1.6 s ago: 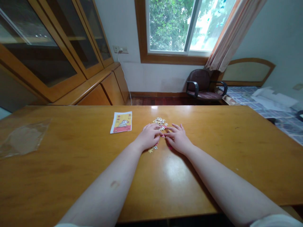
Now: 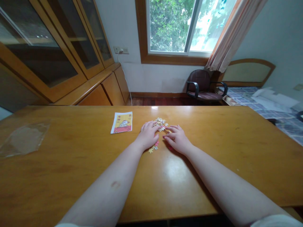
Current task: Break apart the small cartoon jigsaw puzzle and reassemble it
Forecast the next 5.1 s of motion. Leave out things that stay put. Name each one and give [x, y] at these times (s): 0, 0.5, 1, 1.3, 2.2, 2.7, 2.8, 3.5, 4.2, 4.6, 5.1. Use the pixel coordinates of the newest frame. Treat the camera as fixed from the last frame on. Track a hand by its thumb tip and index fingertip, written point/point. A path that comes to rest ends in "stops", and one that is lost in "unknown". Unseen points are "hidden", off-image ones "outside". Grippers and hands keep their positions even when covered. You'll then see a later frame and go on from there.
left hand: [157, 134]/[161, 128] [159, 135]/[161, 132] [160, 135]/[159, 136] [158, 134]/[159, 133] [161, 140]/[162, 142] [157, 132]/[159, 132] [157, 133]/[160, 132] [157, 133]/[161, 133] [164, 140]/[166, 134] [161, 137]/[161, 137] [161, 136]/[160, 139]
right hand: [166, 137]/[164, 138] [162, 141]/[161, 129] [165, 137]/[165, 137] [166, 136]/[167, 137] [166, 137]/[170, 126] [164, 139]/[163, 134] [164, 139]/[163, 133] [168, 135]/[165, 136] [170, 133]/[171, 136] [169, 135]/[169, 139] [169, 132]/[169, 134]

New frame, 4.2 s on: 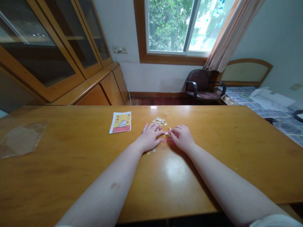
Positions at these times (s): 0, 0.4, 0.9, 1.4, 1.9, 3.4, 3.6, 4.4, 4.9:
left hand: [163, 140]/[165, 134] [160, 137]/[160, 137] [160, 136]/[159, 138] [158, 135]/[160, 128] [158, 134]/[160, 130] [155, 132]/[160, 130] [154, 131]/[158, 131] [154, 131]/[156, 127] [155, 131]/[156, 129]
right hand: [169, 132]/[170, 135] [168, 135]/[169, 138] [168, 132]/[168, 133] [162, 141]/[161, 131] [163, 139]/[163, 136] [164, 136]/[163, 128] [165, 137]/[164, 135] [164, 139]/[163, 135] [163, 141]/[161, 133]

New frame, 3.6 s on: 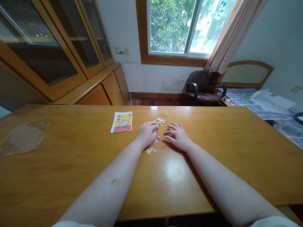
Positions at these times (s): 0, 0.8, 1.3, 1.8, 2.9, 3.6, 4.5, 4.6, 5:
left hand: [155, 131]/[159, 131] [155, 131]/[157, 127] [155, 131]/[156, 129] [157, 131]/[157, 130] [158, 133]/[159, 134] [152, 131]/[155, 129] [147, 127]/[151, 126] [149, 128]/[151, 127] [153, 130]/[152, 131]
right hand: [165, 137]/[164, 135] [164, 139]/[163, 135] [163, 140]/[161, 133] [164, 139]/[163, 138] [164, 139]/[162, 138] [160, 148]/[158, 140] [166, 135]/[166, 136] [169, 133]/[169, 134] [167, 133]/[168, 135]

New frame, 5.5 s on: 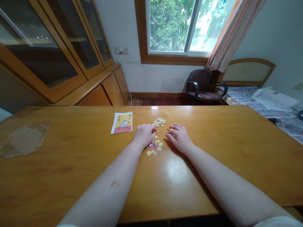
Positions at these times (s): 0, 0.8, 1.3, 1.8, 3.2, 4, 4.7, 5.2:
pile of pale jigsaw pieces: [159, 122] [159, 122] [159, 122] [159, 122] [159, 122] [163, 135] [167, 148] [164, 152]
bunch of colorful jigsaw pieces: [155, 145] [155, 145] [151, 139] [148, 136] [143, 140] stops
left hand: [155, 132]/[156, 133] [161, 141]/[159, 142] [169, 143]/[162, 131] [162, 139]/[159, 128] [147, 122]/[149, 123] [144, 120]/[148, 122] [147, 121]/[148, 126] [151, 172]/[151, 155]
right hand: [167, 135]/[167, 136] [167, 138]/[165, 130] [165, 137]/[167, 125] [167, 135]/[168, 125] [172, 132]/[168, 131] [153, 132]/[151, 125] [169, 137]/[164, 135] [162, 160]/[159, 144]

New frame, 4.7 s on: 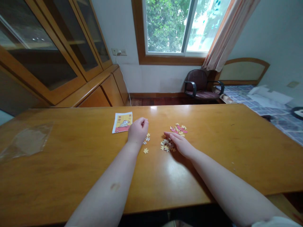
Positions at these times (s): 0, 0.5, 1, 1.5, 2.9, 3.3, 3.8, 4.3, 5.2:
pile of pale jigsaw pieces: [167, 145] [164, 149] [164, 158] [168, 154] stops
left hand: [147, 120]/[148, 125] [152, 168]/[151, 152] [166, 139]/[171, 134] [155, 139]/[156, 140] [155, 144]/[154, 145] [158, 150]/[161, 150] [155, 145]/[158, 144] [158, 148]/[164, 144] [156, 147]/[162, 145]
right hand: [168, 134]/[164, 133] [162, 156]/[159, 141] [161, 165]/[159, 156] [170, 141]/[168, 139] [169, 146]/[165, 145] [167, 151]/[165, 149] [169, 142]/[168, 143] [171, 141]/[167, 141] [169, 141]/[168, 141]

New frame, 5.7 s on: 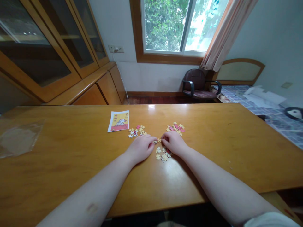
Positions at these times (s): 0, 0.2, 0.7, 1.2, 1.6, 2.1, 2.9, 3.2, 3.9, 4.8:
left hand: [154, 143]/[158, 142] [152, 144]/[157, 142] [150, 144]/[155, 145] [152, 148]/[159, 148] [153, 150]/[160, 151] [154, 149]/[161, 149] [154, 152]/[159, 154] [150, 147]/[157, 145] [149, 146]/[152, 149] [152, 149]/[161, 146]
right hand: [163, 140]/[162, 141] [163, 141]/[162, 141] [161, 149]/[162, 149] [167, 141]/[164, 141] [166, 144]/[163, 143] [168, 139]/[169, 140] [166, 145]/[162, 147] [167, 148]/[161, 149] [165, 161]/[163, 158] [163, 143]/[165, 143]

